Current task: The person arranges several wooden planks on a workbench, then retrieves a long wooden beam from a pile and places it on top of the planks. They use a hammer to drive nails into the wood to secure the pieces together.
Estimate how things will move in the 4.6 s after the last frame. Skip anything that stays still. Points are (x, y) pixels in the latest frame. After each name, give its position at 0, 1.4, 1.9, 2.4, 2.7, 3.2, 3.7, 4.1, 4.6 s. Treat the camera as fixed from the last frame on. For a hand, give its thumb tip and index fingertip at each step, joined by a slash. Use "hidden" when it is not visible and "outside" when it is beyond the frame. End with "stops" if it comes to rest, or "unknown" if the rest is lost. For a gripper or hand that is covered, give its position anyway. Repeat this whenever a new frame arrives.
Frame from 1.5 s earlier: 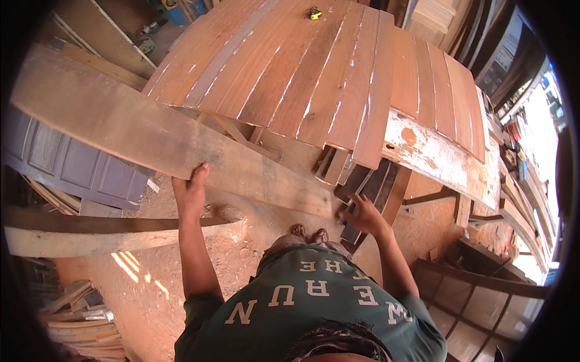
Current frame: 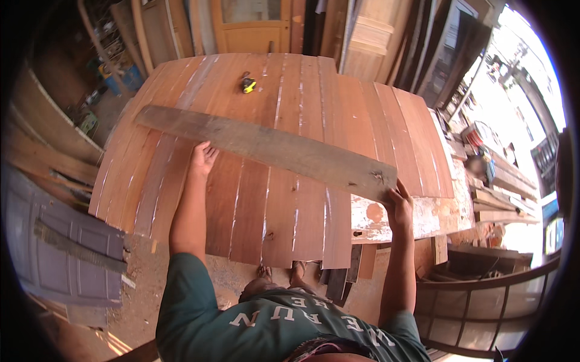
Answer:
thin weathered wooden plank: (267, 147) (274, 111) (279, 109) (268, 110) (286, 90) stops
left hand: (209, 141)/(210, 140) (198, 284)/(191, 277) (228, 314)/(218, 312) (244, 311)/(239, 309) (228, 307)/(223, 303) (202, 293)/(199, 291) (181, 285)/(183, 289) (165, 285)/(168, 288) (146, 294)/(154, 299)
right hand: (393, 191)/(393, 177) (322, 131)/(319, 104) (340, 127)/(343, 104) (320, 120)/(321, 111) (253, 155)/(253, 145) (183, 201)/(181, 192) (151, 197)/(150, 189) (115, 219)/(115, 211) (107, 258)/(109, 253)

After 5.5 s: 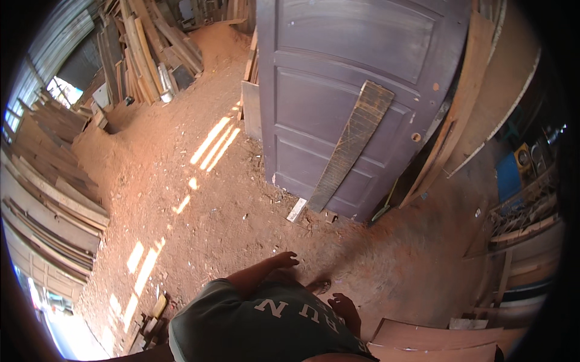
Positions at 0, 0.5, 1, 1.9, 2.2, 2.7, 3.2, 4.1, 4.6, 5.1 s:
left hand: (298, 264)/(294, 256) (250, 262)/(249, 261) (216, 263)/(220, 264) (191, 203)/(193, 207) (181, 189)/(180, 186) (160, 150)/(162, 155) (174, 127)/(175, 130) (160, 96)/(161, 100) (166, 91)/(165, 97) (162, 76)/(158, 81)
right hand: (329, 302)/(335, 295) (323, 268)/(326, 266) (270, 193)/(271, 195) (245, 145)/(247, 147) (234, 146)/(236, 147) (221, 131)/(222, 133) (222, 101)/(226, 103) (190, 72)/(197, 69) (171, 49)/(176, 42) (168, 38)/(172, 31)

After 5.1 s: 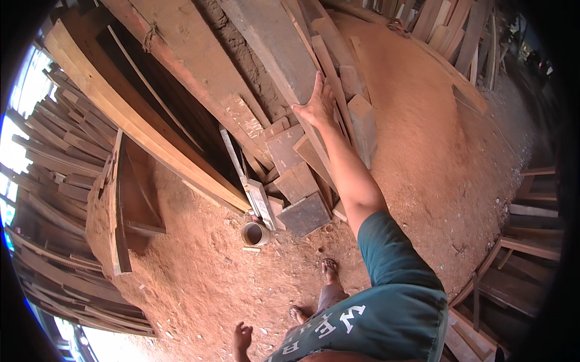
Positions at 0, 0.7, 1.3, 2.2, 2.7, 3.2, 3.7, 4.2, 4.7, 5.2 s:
long thick wooden beam: (295, 86) (299, 121) (291, 247) (269, 308) (248, 352) outside outside outside outside hidden
left hand: (251, 327)/(240, 322) (273, 107)/(217, 89) (183, 284)/(184, 240) outside outside outside unknown
right hand: (296, 106)/(323, 72) (306, 144)/(334, 100) (331, 227)/(328, 212) (319, 306)/(300, 288) (279, 357)/(258, 343) outside outside outside unknown

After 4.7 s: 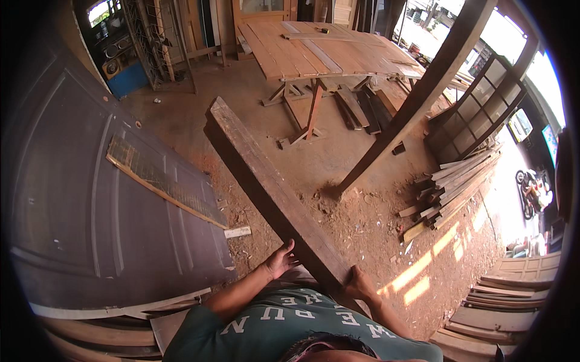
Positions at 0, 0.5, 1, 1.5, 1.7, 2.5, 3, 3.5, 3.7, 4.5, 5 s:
long thick wooden beam: (299, 231) (273, 141) (248, 92) (240, 61) (238, 54) (246, 29) (257, 24) (273, 24) (281, 25) (318, 29) (341, 36)
left hand: (291, 239)/(299, 240) (273, 145)/(281, 147) (237, 79)/(244, 84) (228, 47)/(234, 53) (227, 44)/(232, 49) (238, 16)/(244, 21) (249, 12)/(254, 17) (266, 11)/(270, 16) (275, 10)/(279, 16) (314, 14)/(315, 19) (338, 19)/(339, 25)
right hand: (339, 285)/(351, 271) (294, 160)/(310, 149) (249, 81)/(264, 76) (234, 48)/(248, 47) (229, 40)/(242, 40) (235, 16)/(247, 14) (242, 7)/(253, 7) (258, 8)/(268, 9) (268, 7)/(278, 8) (304, 7)/(313, 7) (328, 14)/(337, 14)

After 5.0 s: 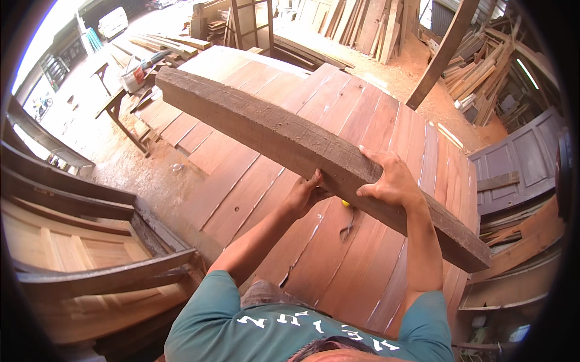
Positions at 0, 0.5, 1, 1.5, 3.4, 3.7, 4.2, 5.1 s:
long thick wooden beam: (331, 163) (318, 135) (314, 137) (320, 134) (361, 160) stops
left hand: (317, 170)/(329, 166) (304, 129)/(315, 141) (309, 137)/(311, 147) (298, 137)/(306, 113) (233, 298)/(231, 296) (267, 313)/(267, 311) (367, 360)/(365, 349) (453, 360)/(447, 355)
right hand: (365, 192)/(367, 149) (340, 142)/(338, 117) (335, 139)/(332, 126) (342, 164)/(348, 127) (363, 332)/(367, 325) (377, 360)/(380, 355) outside/(410, 361) (463, 331)/(463, 327)

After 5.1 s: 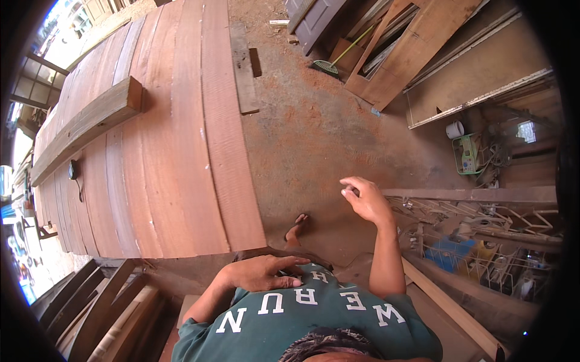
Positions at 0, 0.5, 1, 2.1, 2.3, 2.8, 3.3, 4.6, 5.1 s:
left hand: (299, 282)/(305, 259) (322, 184)/(314, 156) (310, 40)/(299, 29) outside outside outside outside (88, 46)/(86, 55) (68, 71)/(66, 79)
right hand: (345, 191)/(344, 181) (341, 125)/(335, 118) (374, 145)/(373, 148) (256, 10)/(254, 12) (267, 7)/(267, 9) outside (162, 23)/(161, 27) (117, 37)/(119, 38) (98, 52)/(99, 52)

